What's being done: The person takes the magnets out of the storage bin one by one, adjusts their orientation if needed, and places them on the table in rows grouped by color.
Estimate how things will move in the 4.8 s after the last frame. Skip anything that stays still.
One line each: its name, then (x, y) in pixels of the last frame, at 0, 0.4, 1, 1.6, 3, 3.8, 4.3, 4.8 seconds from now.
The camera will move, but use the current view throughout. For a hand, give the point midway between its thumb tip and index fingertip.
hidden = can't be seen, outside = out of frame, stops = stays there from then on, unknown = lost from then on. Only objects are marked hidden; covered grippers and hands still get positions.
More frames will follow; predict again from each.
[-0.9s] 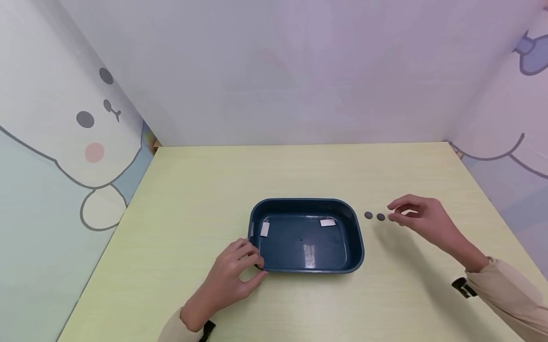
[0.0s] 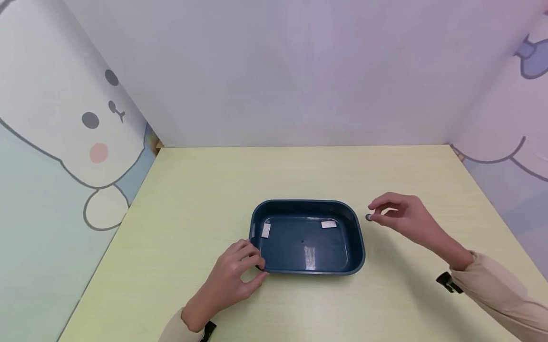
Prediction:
right hand: (375, 216) (365, 215) (353, 216) (347, 217) (331, 226) (326, 230) stops

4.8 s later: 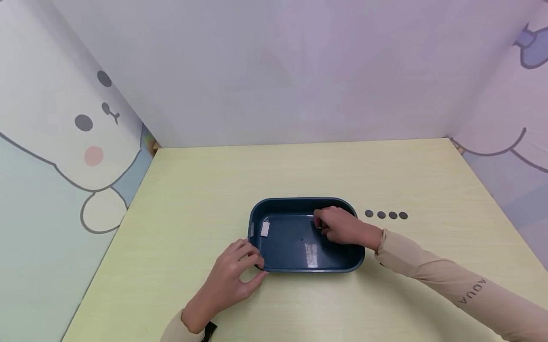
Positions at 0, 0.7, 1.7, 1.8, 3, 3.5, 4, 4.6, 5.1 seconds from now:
white rectangular magnet: hidden hidden (315, 227) (314, 226) (330, 222) (344, 225) (359, 225) (373, 228) (375, 232)
right hand: (323, 230) (319, 227) (318, 230) (317, 230) (337, 227) (354, 230) (370, 232) (383, 234) (385, 239)

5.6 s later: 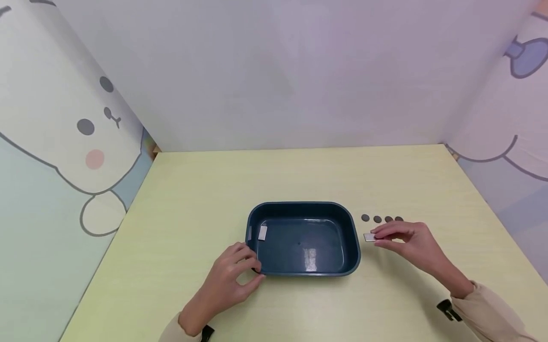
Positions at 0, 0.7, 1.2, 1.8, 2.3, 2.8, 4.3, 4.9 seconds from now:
right hand: (379, 244) (377, 247) (378, 248) (376, 252) (377, 251) (377, 251) (378, 234) (356, 226)

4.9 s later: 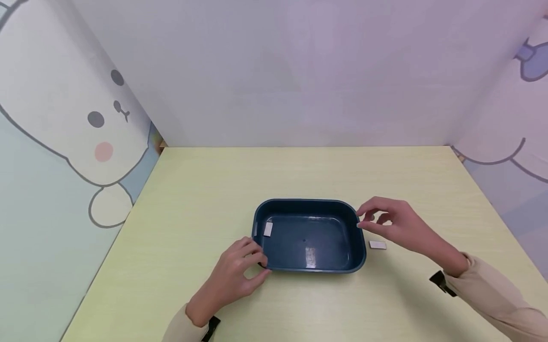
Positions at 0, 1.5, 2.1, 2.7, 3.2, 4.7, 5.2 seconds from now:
right hand: (363, 224) (310, 219) (296, 219) (278, 224) (268, 227) (273, 239) (269, 234)

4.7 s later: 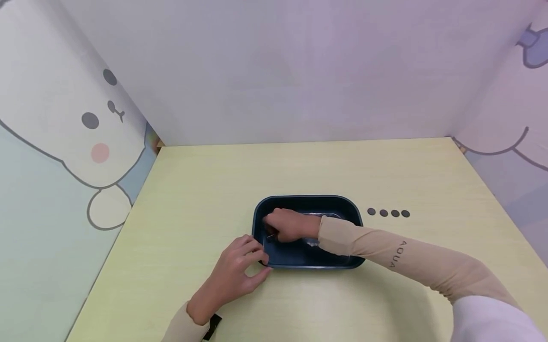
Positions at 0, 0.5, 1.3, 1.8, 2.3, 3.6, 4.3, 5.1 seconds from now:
white rectangular magnet: (270, 232) (273, 233) (278, 235) (288, 232) (302, 234) (358, 238) (387, 237) (403, 237)
right hand: (273, 237) (270, 232) (278, 238) (290, 238) (307, 240) (364, 246) (394, 245) (411, 246)

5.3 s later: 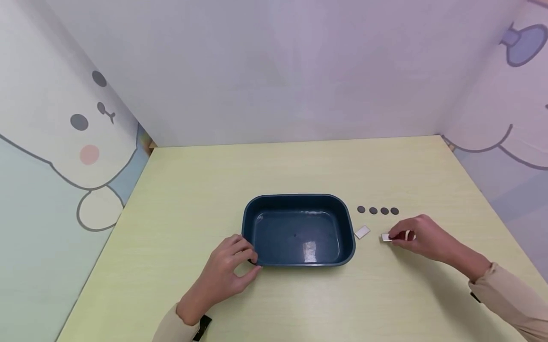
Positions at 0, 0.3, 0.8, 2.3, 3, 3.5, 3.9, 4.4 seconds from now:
white rectangular magnet: (362, 232) (362, 232) (362, 232) (362, 232) (362, 235) (367, 238) (372, 241) (374, 243)
left hand: (256, 270) (257, 270) (257, 270) (257, 270) (256, 270) (257, 270) (257, 270) (269, 271)
right hand: (396, 245) (397, 245) (401, 245) (379, 236) (367, 241) (367, 242) (375, 242) (382, 244)

